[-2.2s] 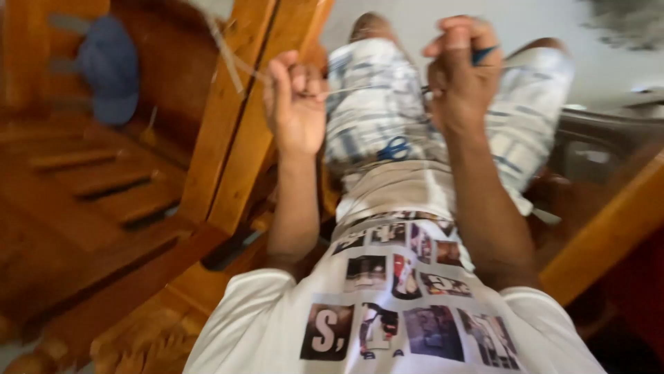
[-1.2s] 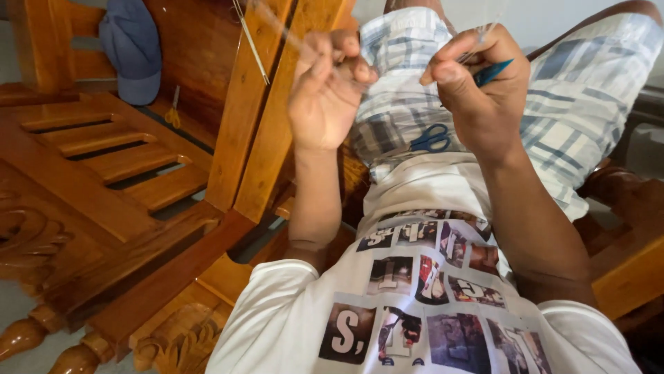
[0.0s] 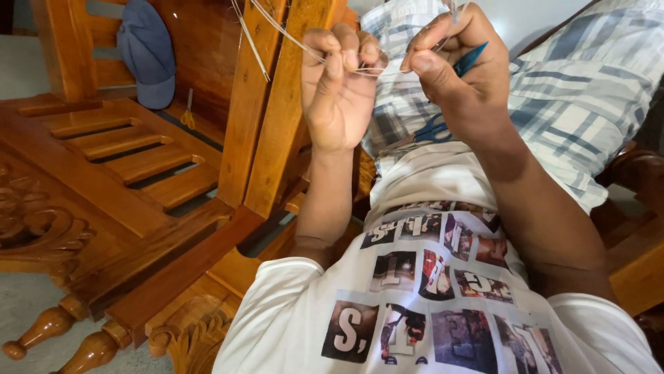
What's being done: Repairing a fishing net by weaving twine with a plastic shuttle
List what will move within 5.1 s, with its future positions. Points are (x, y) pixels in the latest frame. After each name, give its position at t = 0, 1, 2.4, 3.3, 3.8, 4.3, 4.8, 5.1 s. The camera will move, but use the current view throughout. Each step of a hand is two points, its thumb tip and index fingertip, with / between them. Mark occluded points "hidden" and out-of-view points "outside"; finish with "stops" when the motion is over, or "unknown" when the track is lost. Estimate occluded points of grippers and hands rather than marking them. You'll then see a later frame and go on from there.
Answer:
blue-handled scissors: (425, 134) (425, 134) (425, 134) hidden hidden (444, 110) (418, 100) (420, 100)
blue plastic netting shuttle: (468, 60) (468, 62) (472, 58) hidden hidden (483, 67) (464, 73) (466, 78)
clear fishing net with white cord: (296, 39) (281, 55) (310, 67) (309, 67) (300, 62) (295, 44) stops
left hand: (341, 62)/(336, 54) (352, 61)/(343, 54) (347, 75)/(355, 83) (352, 84)/(359, 88) (349, 86)/(353, 88) (353, 91)/(343, 82) (357, 93)/(364, 40) (363, 81)/(371, 76)
right hand: (416, 57)/(424, 47) (419, 61)/(446, 60) (403, 60)/(412, 57) (393, 119)/(395, 121) (416, 133)/(418, 129) (455, 72)/(419, 64) (405, 68)/(402, 67) (407, 72)/(403, 72)

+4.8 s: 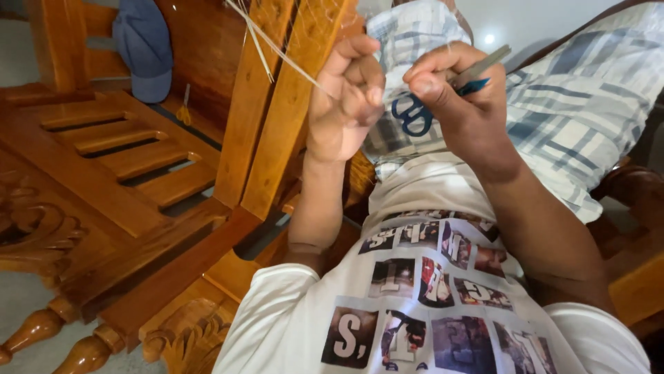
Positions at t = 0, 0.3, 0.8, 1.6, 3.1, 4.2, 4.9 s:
blue-handled scissors: (423, 109) (425, 110) (444, 117) (394, 111) (406, 112) (397, 92) (384, 89)
blue plastic netting shuttle: (472, 87) (474, 92) (493, 78) (428, 134) (446, 125) (430, 104) (414, 94)
clear fishing net with white cord: (306, 47) (308, 49) (310, 63) (306, 69) (297, 79) (301, 83) (305, 83)
left hand: (366, 102)/(374, 48) (372, 90)/(379, 85) (367, 101)/(375, 101) (366, 107)/(371, 102) (360, 95)/(363, 91) (361, 90)/(366, 87) (364, 96)/(368, 90)
right hand: (414, 79)/(410, 78) (416, 83)/(411, 82) (462, 84)/(450, 73) (418, 86)/(406, 105) (393, 123)/(402, 128) (387, 98)/(423, 117) (390, 96)/(410, 98)

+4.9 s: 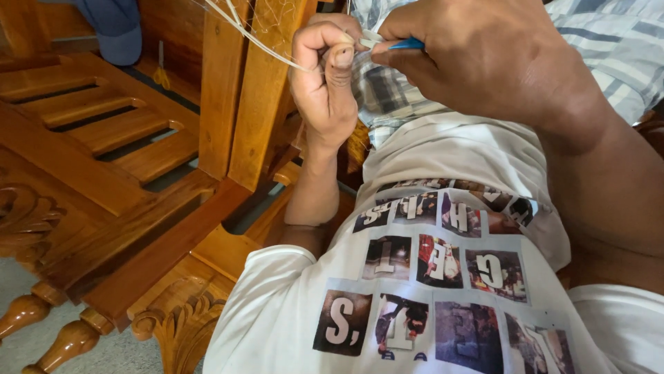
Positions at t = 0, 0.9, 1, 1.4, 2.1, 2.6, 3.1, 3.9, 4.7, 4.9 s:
blue-handled scissors: (371, 39) (375, 35) (376, 34) (383, 58) (420, 67) (449, 73) (490, 65) (456, 74) (400, 70) (397, 65)
blue plastic netting shuttle: (407, 45) (412, 45) (410, 51) (433, 64) (416, 75) outside outside hidden outside outside
clear fishing net with white cord: (270, 36) (276, 34) (277, 35) (275, 40) (281, 37) (258, 6) outside (278, 3) (263, 14) (266, 15)
left hand: (342, 51)/(350, 42) (349, 50)/(356, 41) (346, 49)/(354, 40) (330, 40)/(339, 38) (338, 38)/(347, 33) (317, 40)/(331, 60) outside (310, 15)/outside (314, 33)/outside (322, 33)/outside
right hand: (378, 49)/(402, 50) (372, 43)/(413, 56) (377, 37)/(416, 65) (364, 63)/(389, 68) (408, 32)/(405, 80) outside/(423, 8) outside (451, 50)/(428, 49) (337, 16)/(346, 18) (347, 12)/(352, 24)

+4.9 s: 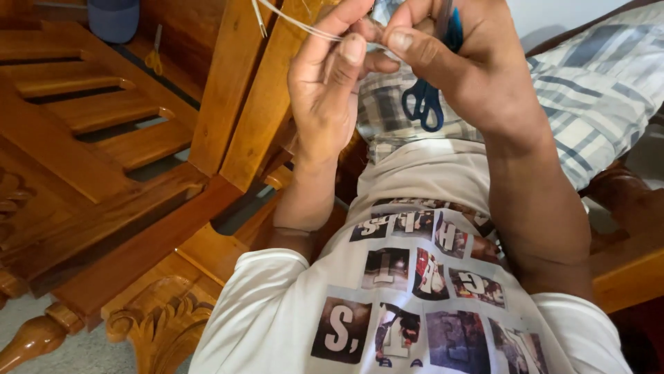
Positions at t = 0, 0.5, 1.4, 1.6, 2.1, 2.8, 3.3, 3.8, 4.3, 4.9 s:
blue-handled scissors: (426, 91) (447, 80) (424, 94) (422, 82) (420, 73) (443, 112) (408, 55) (404, 60) (439, 96) (420, 74)
blue plastic netting shuttle: (454, 31) (488, 21) (476, 114) (456, 117) (446, 113) (506, 89) (462, 76) outside (499, 91) (455, 124)
clear fishing net with white cord: (306, 23) (316, 26) (340, 39) (343, 40) (346, 43) (289, 9) outside (286, 8) (307, 18) (324, 22)
left hand: (357, 49)/(363, 4) (365, 47)/(361, 15) (392, 73)/(373, 32) (399, 75)/(378, 39) (401, 76)/(380, 41) (317, 15)/(326, 1) outside (356, 55)/(363, 40) (373, 88)/(394, 72) (396, 89)/(417, 60)
right hand: (388, 35)/(388, 47) (435, 17)/(449, 33) (409, 101)/(429, 91) (411, 87)/(432, 82) (412, 83)/(435, 82) (416, 99)/(433, 82) (391, 62)/(408, 56) (373, 7)/(377, 13) (435, 68)/(423, 62) (409, 83)/(422, 63)

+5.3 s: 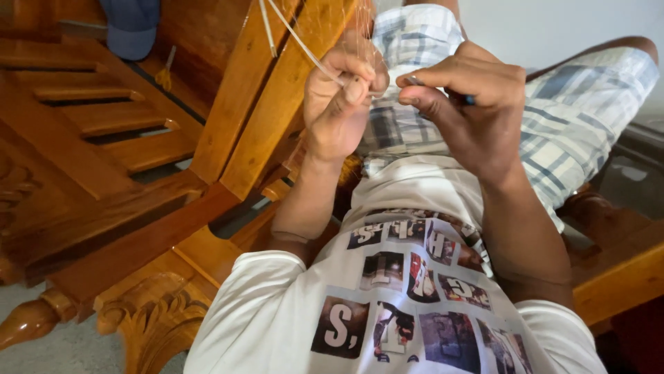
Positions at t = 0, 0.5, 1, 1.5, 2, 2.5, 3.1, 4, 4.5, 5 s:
blue-handled scissors: (413, 81) (383, 90) (382, 85) (409, 94) (434, 102) (432, 122) (434, 117) (399, 104) (398, 95) (463, 137)
blue plastic netting shuttle: (469, 100) (429, 104) (426, 111) (473, 67) (456, 40) (458, 76) (452, 82) (447, 123) (439, 118) (515, 80)
clear fishing net with white cord: (322, 42) (305, 40) (310, 46) (310, 43) (288, 47) (283, 52) (305, 51) (311, 54) stops
left hand: (363, 89)/(370, 79) (351, 95)/(348, 88) (362, 102)/(359, 95) (344, 94)/(344, 86) (340, 74)/(317, 80) (357, 65)/(322, 83) (367, 105)/(331, 101) (371, 105)/(350, 55) (373, 99)/(357, 57) (359, 93)/(339, 59)
right hand: (399, 94)/(402, 82) (368, 107)/(376, 90) (375, 100)/(384, 92) (429, 48)/(410, 56) (410, 35)/(418, 32) (408, 68)/(410, 77) (422, 84)/(409, 71) (389, 123)/(395, 105) (390, 112)/(392, 84) (480, 55)/(447, 64)

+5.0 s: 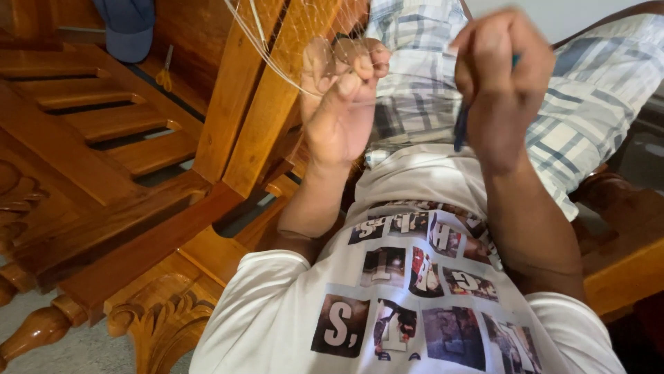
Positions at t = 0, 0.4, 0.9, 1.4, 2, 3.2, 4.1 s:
blue-handled scissors: (461, 125) (440, 106) (449, 102) (443, 100) (451, 105) (456, 109) (449, 108)
blue plastic netting shuttle: (515, 60) (484, 56) (504, 56) (487, 53) (503, 51) (501, 53) (486, 53)
clear fishing net with white cord: (296, 44) (299, 33) (321, 42) (329, 33) (320, 43) (347, 27) (322, 24)
left hand: (350, 84)/(326, 49) (356, 53)/(337, 15) (407, 47)/(413, 35) (386, 42)/(397, 38) (406, 70)/(404, 50) (397, 51)/(398, 44) (382, 59)/(381, 50)
right hand: (474, 35)/(440, 47) (423, 48)/(413, 52) (446, 42)/(431, 42) (429, 37)/(420, 44) (448, 43)/(442, 49) (456, 43)/(445, 54) (439, 49)/(434, 55)

